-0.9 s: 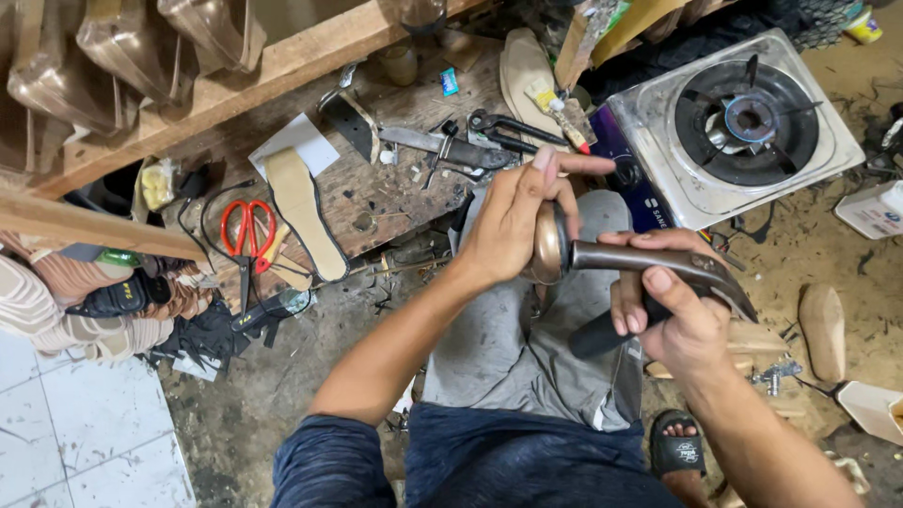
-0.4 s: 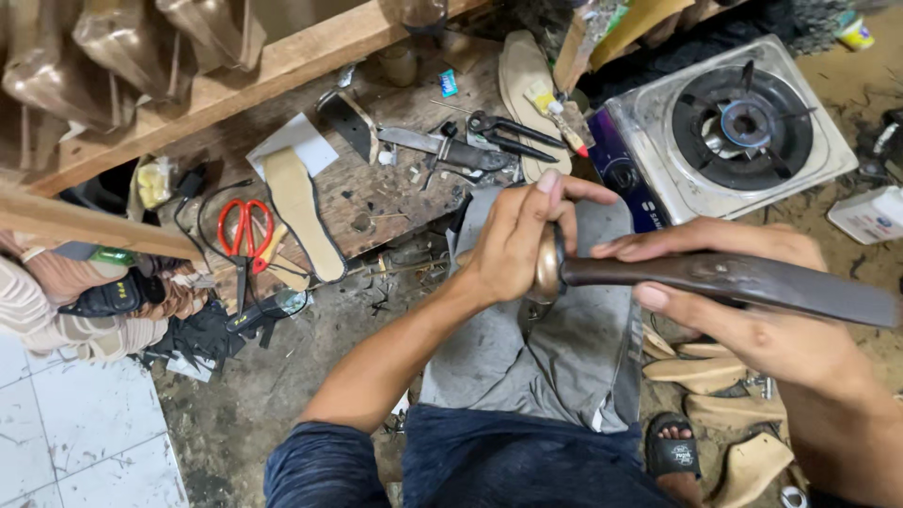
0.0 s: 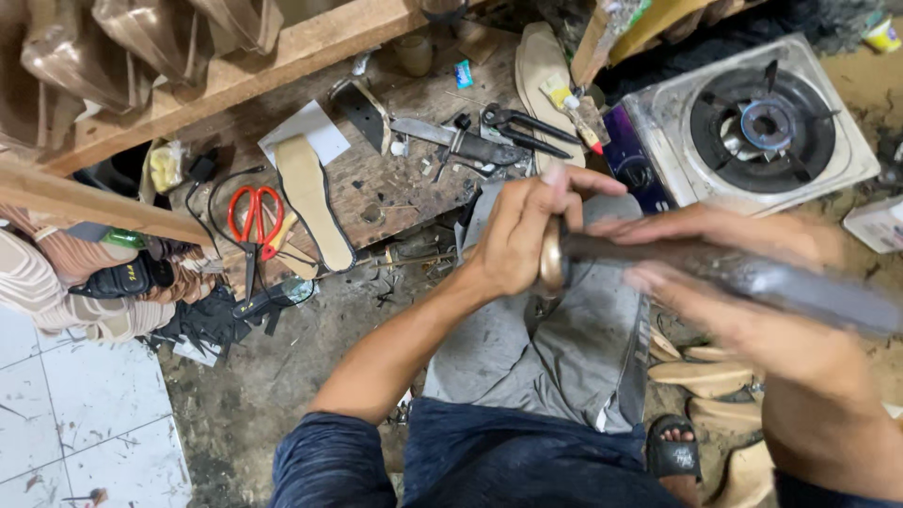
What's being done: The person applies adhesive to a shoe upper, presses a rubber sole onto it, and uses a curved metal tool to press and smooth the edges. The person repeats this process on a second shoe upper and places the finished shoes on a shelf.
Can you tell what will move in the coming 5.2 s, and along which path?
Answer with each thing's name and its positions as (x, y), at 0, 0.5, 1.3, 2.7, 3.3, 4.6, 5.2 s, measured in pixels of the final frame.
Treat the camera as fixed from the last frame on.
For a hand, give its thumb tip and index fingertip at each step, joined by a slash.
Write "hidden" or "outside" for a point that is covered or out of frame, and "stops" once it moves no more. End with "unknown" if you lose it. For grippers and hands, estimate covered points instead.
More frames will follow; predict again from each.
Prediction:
bronze shoe with black sole: (550, 260) (498, 211) (538, 201) outside outside outside outside
curved metal tool with black grip: (720, 271) (605, 373) (582, 399) stops
bronze shoe upper on a last: (237, 20) (237, 20) (237, 20) (237, 20) (237, 20) outside (451, 160)
left hand: (531, 167)/(591, 202) (458, 113)/(530, 140) (545, 164)/(548, 139) outside outside outside (445, 240)/(415, 198)
right hand: (640, 265)/(636, 229) (589, 425)/(555, 415) (505, 261)/(557, 187) (518, 262)/(508, 236) outside (482, 244)/(472, 217) (508, 271)/(525, 201)

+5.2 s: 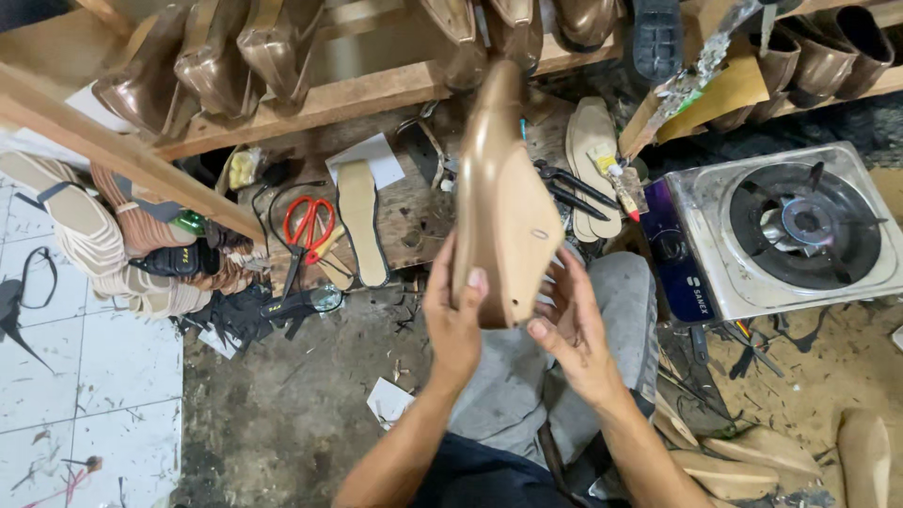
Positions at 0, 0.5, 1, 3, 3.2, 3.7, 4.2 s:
bronze shoe upper on a last: (505, 205) (521, 279) (539, 250) (558, 236) (559, 235) (575, 232) (570, 235)
black rubber sole: (656, 35) (656, 35) (656, 35) (715, 68) (760, 163) (896, 193) (901, 185)
left hand: (483, 276)/(462, 234) (464, 213)/(497, 173) (544, 229)/(535, 194) (576, 219)/(566, 180) (577, 220)/(568, 177) (552, 173)/(586, 162) (545, 175)/(577, 168)
right hand: (536, 316)/(563, 254) (538, 347)/(541, 291) (560, 319)/(561, 280) (745, 84)/(731, 38) (797, 179)/(788, 159) (853, 224)/outside (875, 147)/outside

